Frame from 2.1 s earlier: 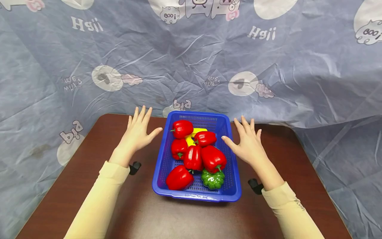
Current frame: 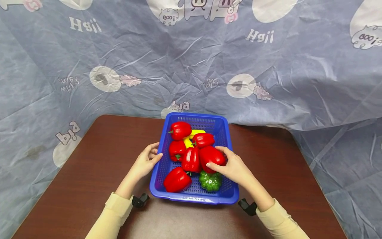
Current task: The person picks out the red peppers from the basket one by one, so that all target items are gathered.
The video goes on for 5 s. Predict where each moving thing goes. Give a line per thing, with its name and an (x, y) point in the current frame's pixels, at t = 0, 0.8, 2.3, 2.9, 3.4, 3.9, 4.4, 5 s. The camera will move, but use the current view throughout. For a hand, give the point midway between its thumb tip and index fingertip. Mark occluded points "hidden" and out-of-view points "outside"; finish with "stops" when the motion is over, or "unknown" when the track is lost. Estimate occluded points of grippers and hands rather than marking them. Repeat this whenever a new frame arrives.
red bell pepper: (212, 159) (246, 133) (249, 147) stops
right hand: (216, 155) (255, 130) (256, 145) (258, 133) (240, 126) (206, 139) (200, 150) (198, 157)

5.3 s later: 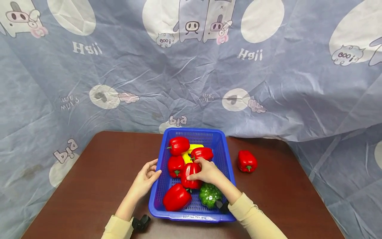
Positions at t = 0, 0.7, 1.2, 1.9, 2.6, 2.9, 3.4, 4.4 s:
red bell pepper: (191, 176) (194, 163) (227, 144) (269, 154) (268, 164) (266, 165) stops
right hand: (196, 171) (201, 156) (237, 138) (280, 147) (278, 159) (276, 158) (275, 158) (281, 148)

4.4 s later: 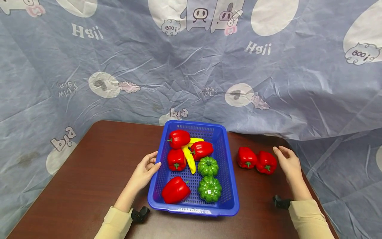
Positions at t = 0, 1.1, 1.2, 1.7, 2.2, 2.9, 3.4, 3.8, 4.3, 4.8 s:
red bell pepper: (202, 150) (202, 150) (202, 150) (200, 150) (201, 150) (201, 148) (200, 142) (207, 139) (233, 138) (250, 155)
right hand: (283, 147) (214, 133) (210, 135) (204, 143) (205, 148) (204, 149) (204, 142) (214, 137) (243, 136) (261, 152)

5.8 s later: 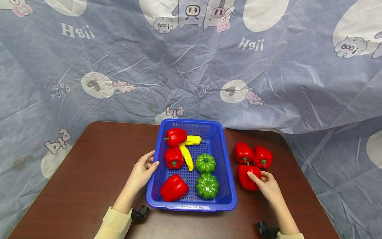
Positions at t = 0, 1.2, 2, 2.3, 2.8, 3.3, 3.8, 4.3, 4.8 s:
right hand: (260, 173) (257, 172) (258, 172) (256, 173) (259, 167) (254, 150) (225, 130) (199, 127) (185, 133)

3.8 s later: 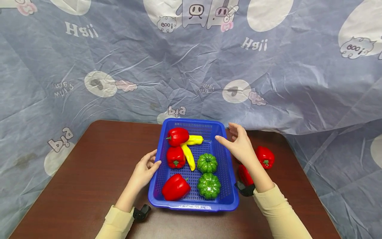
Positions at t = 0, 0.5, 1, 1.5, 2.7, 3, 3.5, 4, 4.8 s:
red bell pepper: (178, 137) (178, 137) (178, 137) (178, 137) (178, 135) (180, 132) (189, 127) (214, 130) (263, 154)
right hand: (228, 130) (201, 127) (187, 133) (183, 136) (182, 135) (184, 132) (195, 127) (223, 127) (275, 153)

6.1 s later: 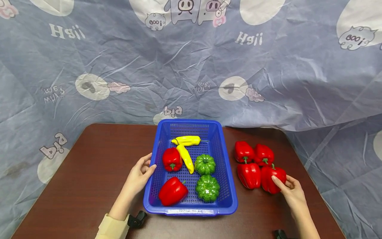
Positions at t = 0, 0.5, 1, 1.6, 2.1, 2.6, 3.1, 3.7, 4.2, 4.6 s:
right hand: (285, 177) (282, 177) (286, 172) (270, 147) (233, 131) (200, 134) (183, 139) (177, 147) (177, 153) (176, 154)

